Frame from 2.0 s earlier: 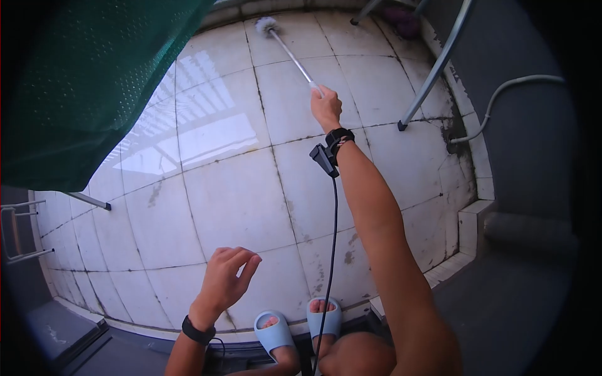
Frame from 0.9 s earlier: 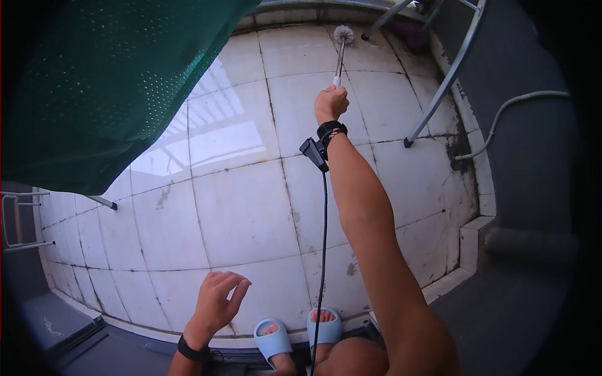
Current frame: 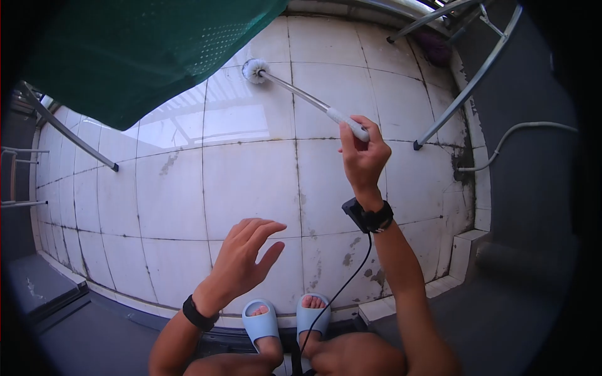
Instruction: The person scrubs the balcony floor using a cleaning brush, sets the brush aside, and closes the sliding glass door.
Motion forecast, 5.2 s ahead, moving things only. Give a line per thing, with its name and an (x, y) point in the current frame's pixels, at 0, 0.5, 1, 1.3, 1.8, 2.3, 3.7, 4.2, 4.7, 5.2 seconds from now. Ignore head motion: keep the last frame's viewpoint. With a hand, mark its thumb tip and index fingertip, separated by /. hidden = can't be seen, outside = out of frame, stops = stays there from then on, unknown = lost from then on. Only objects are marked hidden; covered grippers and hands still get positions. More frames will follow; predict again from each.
white cleaning brush with long metal handle: (305, 96) (274, 270) (282, 298) (283, 259) (288, 278) (274, 288) (255, 249) (264, 249) (233, 207) (288, 183)
left hand: (279, 246)/(282, 230) (333, 353)/(337, 331) (341, 357)/(347, 341) (336, 316)/(336, 300) (343, 333)/(340, 315) (336, 365)/(320, 333) (308, 320)/(289, 284) (273, 259)/(289, 230) (281, 245)/(255, 228) (301, 246)/(292, 223)
right hand: (344, 125)/(351, 122) (299, 342)/(312, 337) outside outside outside (364, 373)/outside (285, 291)/(293, 289) (276, 297)/(290, 291) (294, 258)/(292, 249) (313, 234)/(307, 240)

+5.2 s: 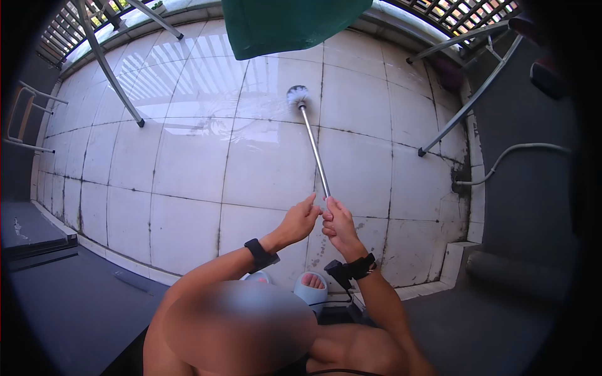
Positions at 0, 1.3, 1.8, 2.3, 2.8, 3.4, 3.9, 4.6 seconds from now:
white cleaning brush with long metal handle: (314, 150) (348, 162) (394, 199) (327, 184) (381, 205) (339, 170) (325, 125) (353, 101)
left hand: (317, 208)/(310, 189) (356, 235)/(342, 195) (358, 244)/(350, 202) (366, 252)/(367, 207) (361, 254)/(366, 209) (358, 252)/(362, 208) (345, 226)/(343, 181) (350, 215)/(359, 186)
right hand: (329, 198)/(322, 204) (347, 220)/(349, 213) (374, 242)/(377, 240) (341, 245)/(343, 235) (366, 252)/(369, 248) (350, 224)/(354, 216) (344, 167)/(345, 160) (366, 140)/(366, 139)

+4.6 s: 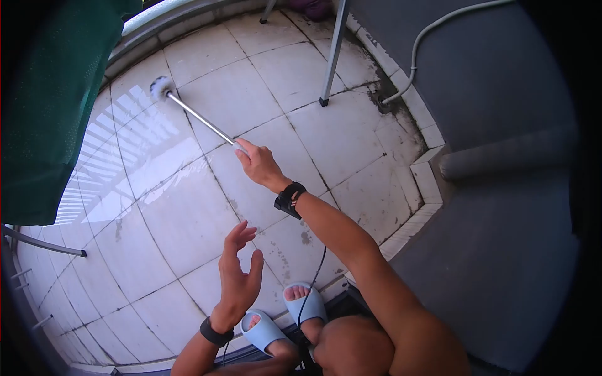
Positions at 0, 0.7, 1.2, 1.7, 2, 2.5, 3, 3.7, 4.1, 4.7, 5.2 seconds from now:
white cleaning brush with long metal handle: (202, 120) (288, 62) (251, 60) (267, 68) (242, 81) (213, 147) (237, 210) (346, 152) (357, 156) (366, 127) (364, 106)
left hand: (255, 253)/(241, 222) (211, 263)/(191, 243) (202, 265)/(181, 244) (210, 262)/(191, 239) (214, 258)/(194, 236) (239, 264)/(223, 240) (231, 273)/(227, 261) (246, 296)/(247, 274) (253, 293)/(256, 273) (256, 284)/(262, 269) (256, 274)/(263, 259)
right hand: (240, 148)/(241, 144) (282, 84)/(281, 93) (265, 86)/(269, 95) (268, 100)/(273, 106) (270, 113)/(276, 112) (242, 191)/(247, 184) (235, 270)/(228, 277) (311, 172)/(302, 175) (327, 174)/(323, 177) (362, 157)/(351, 159) (359, 133)/(352, 135)

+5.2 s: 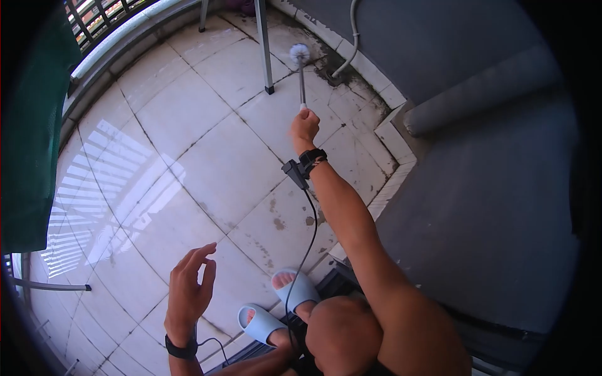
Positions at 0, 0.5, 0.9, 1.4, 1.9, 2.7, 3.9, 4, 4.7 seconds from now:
white cleaning brush with long metal handle: (302, 83) (295, 67) (308, 56) (310, 71) (318, 78) (308, 100) (323, 139) (340, 124) (360, 107)
left hand: (211, 262)/(215, 247) (210, 265)/(214, 251) (212, 267)/(216, 254) (219, 258)/(223, 246) (223, 260)/(228, 247) (232, 265)/(239, 252) (244, 270)/(251, 256) stops
right hand: (304, 109)/(298, 113) (300, 89)/(294, 94) (317, 70)/(309, 73) (309, 91)/(303, 97) (315, 102)/(312, 105) (316, 134)/(314, 135) (300, 168)/(297, 168) (321, 151)/(320, 149) (346, 126)/(348, 124)

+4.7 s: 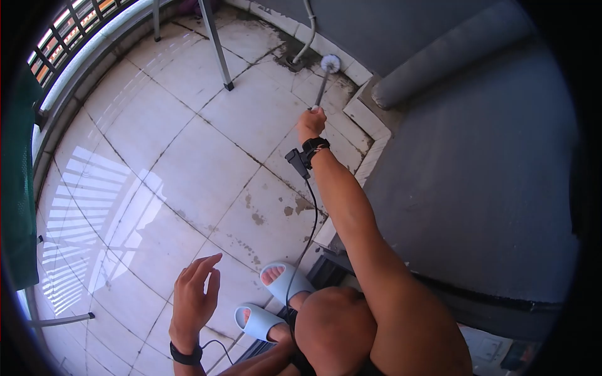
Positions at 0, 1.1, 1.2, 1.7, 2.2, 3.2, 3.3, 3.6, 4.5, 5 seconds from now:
white cleaning brush with long metal handle: (322, 88) (332, 103) (318, 97) (313, 118) (314, 102) (299, 114) (291, 110) (269, 127) (217, 154) (209, 183)
right hand: (310, 109)/(313, 108) (312, 125)/(312, 124) (308, 125)/(308, 122) (294, 148)/(299, 144) (294, 135)/(300, 129) (284, 151)/(288, 144) (276, 155)/(278, 149) (260, 170)/(253, 176) (244, 204)/(241, 220) (256, 223)/(264, 222)

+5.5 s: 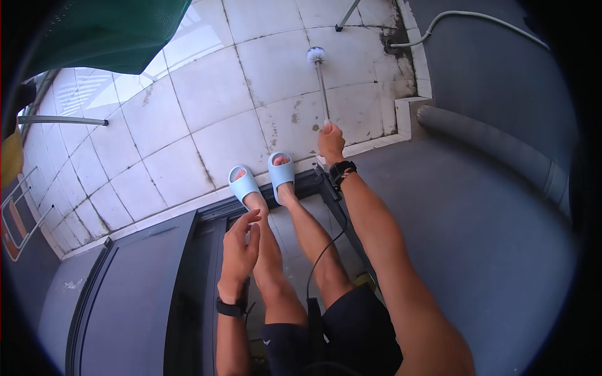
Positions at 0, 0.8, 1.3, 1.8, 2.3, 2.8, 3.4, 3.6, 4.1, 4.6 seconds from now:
white cleaning brush with long metal handle: (323, 91) (345, 199) (360, 241) (361, 304) (314, 354) outside outside outside (205, 373) (192, 353)
left hand: (257, 224)/(258, 211) (304, 284)/(304, 265) (328, 335)/(332, 323) outside outside outside outside outside outside outside
right hand: (325, 125)/(322, 131) (333, 229)/(328, 235) (353, 272)/(343, 271) (365, 321)/(354, 320) (331, 354)/(329, 355) outside outside outside (204, 375)/(204, 372) (189, 355)/(187, 351)

